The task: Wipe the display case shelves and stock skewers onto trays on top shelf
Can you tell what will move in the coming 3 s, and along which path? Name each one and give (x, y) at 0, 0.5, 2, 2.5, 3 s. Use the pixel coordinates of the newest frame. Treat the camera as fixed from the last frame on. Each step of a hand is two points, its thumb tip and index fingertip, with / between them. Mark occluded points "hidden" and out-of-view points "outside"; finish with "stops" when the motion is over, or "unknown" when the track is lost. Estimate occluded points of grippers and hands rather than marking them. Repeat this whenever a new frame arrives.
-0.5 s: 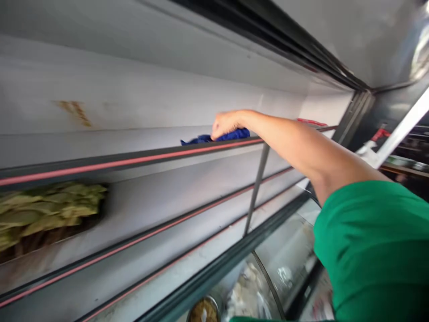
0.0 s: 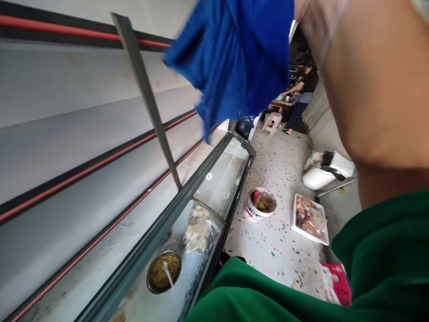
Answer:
blue cleaning cloth: (211, 133) (306, 175) (284, 183) (287, 174) (289, 177)

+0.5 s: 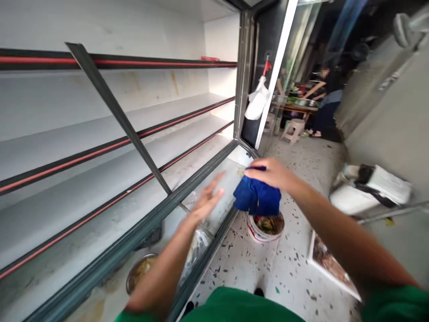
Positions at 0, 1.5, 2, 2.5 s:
blue cleaning cloth: (257, 194) (284, 199) (289, 189) (290, 192)
right hand: (243, 170)/(246, 174) (286, 199)/(287, 205) (294, 189)/(296, 192) (295, 191)/(291, 198)

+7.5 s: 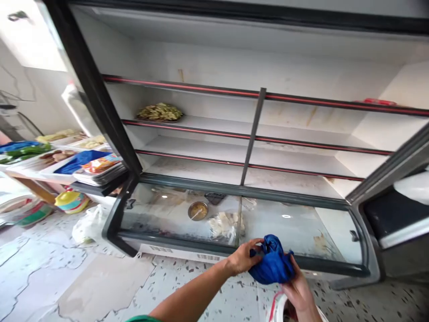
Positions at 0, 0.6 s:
blue cleaning cloth: (272, 263) (214, 205)
left hand: (261, 263)/(266, 244) (198, 207)/(205, 198)
right hand: (287, 254)/(277, 257) (222, 195)/(217, 197)

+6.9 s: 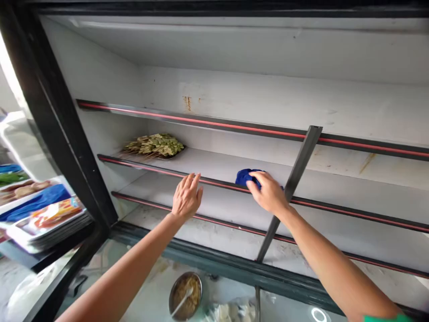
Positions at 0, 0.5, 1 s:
blue cleaning cloth: (248, 178) (222, 153) (207, 139)
left hand: (203, 188)/(202, 175) (186, 168)/(190, 157) (187, 170)/(191, 158)

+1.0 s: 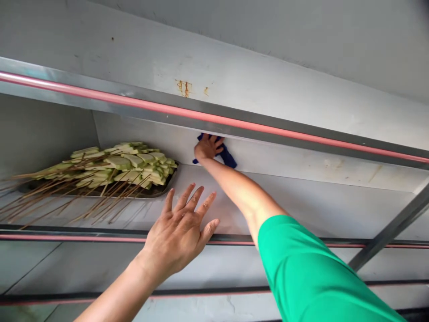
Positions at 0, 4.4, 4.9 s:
blue cleaning cloth: (216, 150) (144, 240) (144, 240)
tray of green vegetable skewers: (104, 174) (223, 178) (264, 190)
left hand: (216, 224)/(216, 194) (175, 182)/(174, 185) unknown
right hand: (204, 143)/(203, 132) (266, 199)/(270, 194) (304, 214)/(309, 208)

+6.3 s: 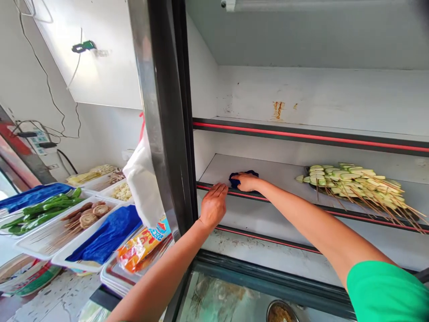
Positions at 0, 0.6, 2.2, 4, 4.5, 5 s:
blue cleaning cloth: (243, 179) (209, 173) (262, 166) (241, 159) (221, 176) (267, 178)
left hand: (222, 198)/(229, 187) (212, 199)/(222, 191) (217, 197)/(223, 179) (214, 200)/(225, 182) stops
right hand: (239, 187)/(231, 179) (210, 182)/(204, 179) (258, 163)/(271, 162) (233, 158)/(241, 154) (220, 180)/(220, 182) (261, 179)/(268, 172)

